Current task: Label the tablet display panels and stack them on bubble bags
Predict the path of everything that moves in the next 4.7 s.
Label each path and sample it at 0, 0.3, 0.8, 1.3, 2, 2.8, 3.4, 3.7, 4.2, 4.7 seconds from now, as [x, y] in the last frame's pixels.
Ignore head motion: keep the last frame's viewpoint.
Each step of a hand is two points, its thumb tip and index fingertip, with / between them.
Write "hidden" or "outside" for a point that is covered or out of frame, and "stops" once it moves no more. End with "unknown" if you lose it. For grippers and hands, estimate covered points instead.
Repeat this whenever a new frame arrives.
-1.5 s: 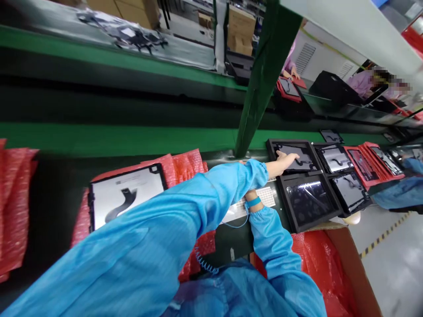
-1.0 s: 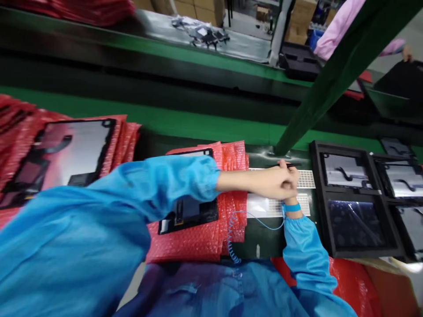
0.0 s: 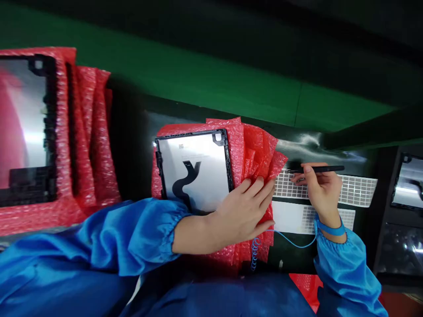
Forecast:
black tweezers: [319, 169] [310, 171] [307, 167] [329, 169] [292, 171] [275, 179] [275, 180] [289, 179] [331, 220] [328, 227]
left hand: [275, 220]/[273, 187] [274, 221]/[273, 187] [276, 219]/[272, 186] [247, 190]/[248, 160] [235, 179]/[234, 171] [244, 218]/[244, 198] [243, 219]/[245, 189] [240, 219]/[244, 187] [275, 268]/[289, 241] [273, 263]/[287, 233]
right hand: [303, 166]/[301, 167] [294, 169]/[292, 166] [293, 165]/[290, 166] [326, 164]/[317, 167] [289, 165]/[284, 169] [265, 178]/[263, 179] [263, 177]/[263, 179] [281, 174]/[278, 175] [321, 215]/[317, 215] [316, 221]/[313, 222]

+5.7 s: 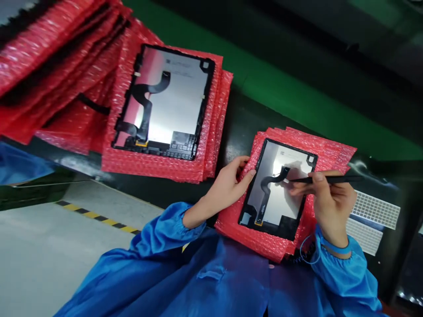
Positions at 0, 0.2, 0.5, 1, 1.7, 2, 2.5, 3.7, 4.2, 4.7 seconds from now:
black tweezers: [325, 180] [297, 160] [290, 160] [288, 159] [318, 182] [327, 187] [381, 207] [372, 202] [390, 201] [361, 190]
tablet display panel: [278, 189] [278, 189] [278, 189] [278, 189] [278, 189] [279, 193] [322, 93] [240, 57] stops
red bubble bag: [272, 195] [272, 195] [272, 195] [272, 195] [272, 195] [273, 200] [319, 99] [240, 60] stops
tablet display panel: hidden hidden hidden hidden [413, 151] [413, 151] [413, 151] [408, 114] [282, 194] [275, 190]
left hand: [253, 170]/[251, 161] [255, 165]/[253, 163] [257, 166]/[254, 165] [260, 165]/[253, 166] [249, 171]/[250, 176] [275, 186]/[262, 155] [327, 76]/[325, 48] [419, 61]/[405, 57] [320, 155]/[327, 153] [313, 221]/[317, 200]
right hand: [315, 171]/[311, 177] [284, 152]/[281, 160] [277, 154]/[276, 160] [274, 154]/[273, 159] [308, 177]/[303, 177] [324, 182]/[314, 179] [383, 200]/[368, 194] [378, 199]/[357, 191] [396, 198]/[377, 191] [357, 184]/[346, 183]

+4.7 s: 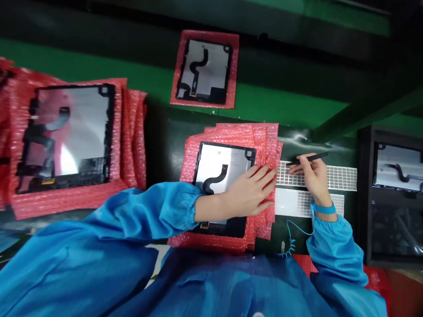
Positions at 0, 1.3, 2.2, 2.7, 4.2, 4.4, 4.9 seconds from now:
black tweezers: [308, 159] [295, 159] [281, 161] [267, 166] [322, 192] [324, 206] [320, 210]
left hand: [274, 204]/[274, 183] [272, 200]/[268, 178] [254, 222]/[250, 202] [248, 211]/[248, 186] [278, 243]/[287, 215] stops
right hand: [299, 154]/[297, 158] [282, 158]/[282, 160] [277, 158]/[276, 162] [260, 163]/[262, 167] [313, 189]/[311, 192] [313, 202]/[311, 205] [308, 208]/[306, 209]

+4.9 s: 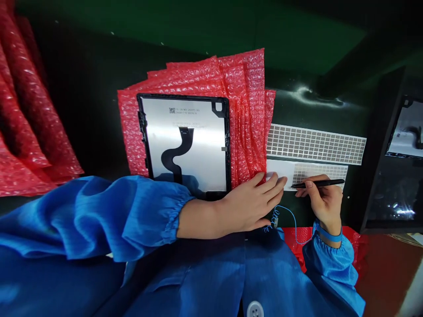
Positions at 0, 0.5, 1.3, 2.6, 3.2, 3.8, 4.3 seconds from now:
black tweezers: [319, 184] [319, 181] [234, 117] [177, 108] [241, 129] [269, 135] [263, 125]
tablet display panel: [186, 148] [186, 148] [186, 148] [186, 148] [186, 148] [167, 157] outside
red bubble bag: [182, 151] [182, 151] [182, 151] [182, 151] [182, 151] [165, 167] outside
left hand: [270, 220]/[283, 189] [271, 219]/[286, 188] [210, 199]/[222, 165] [211, 204]/[213, 171] [150, 153]/[155, 158] [106, 129]/[31, 50] unknown
right hand: [305, 182]/[303, 184] [309, 179]/[307, 181] [220, 111]/[227, 126] [157, 104]/[175, 119] [229, 121]/[236, 130] [257, 129]/[258, 128] [263, 121]/[264, 124]

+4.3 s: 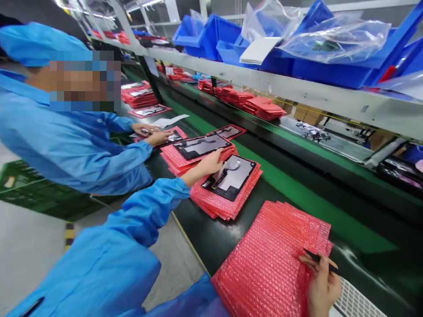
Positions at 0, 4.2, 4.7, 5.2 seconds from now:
black tweezers: [321, 259] hidden hidden outside
red bubble bag: [228, 180] [217, 178] stops
left hand: [230, 161]/[229, 148] [282, 244]/[283, 225] outside/[323, 290] [279, 247]/[282, 231]

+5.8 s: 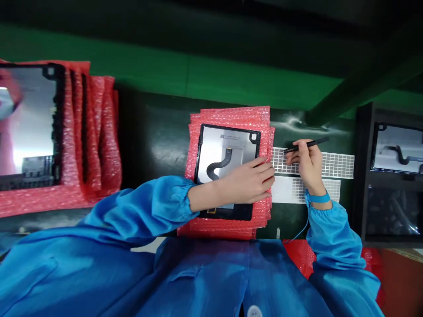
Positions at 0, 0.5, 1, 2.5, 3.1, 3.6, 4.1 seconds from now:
black tweezers: [305, 145] [295, 147] [288, 146] [267, 147] [266, 148] [320, 178] [320, 175]
left hand: [273, 195]/[273, 182] [271, 193]/[261, 182] [268, 191]/[264, 173] [247, 194]/[244, 170] [248, 193]/[246, 165] [266, 201]/[267, 183] [284, 217]/[287, 190]
right hand: [300, 140]/[293, 144] [287, 145]/[283, 147] [276, 145]/[276, 149] [258, 144]/[259, 152] [257, 144]/[259, 152] [311, 172]/[308, 177] [310, 171]/[307, 174]

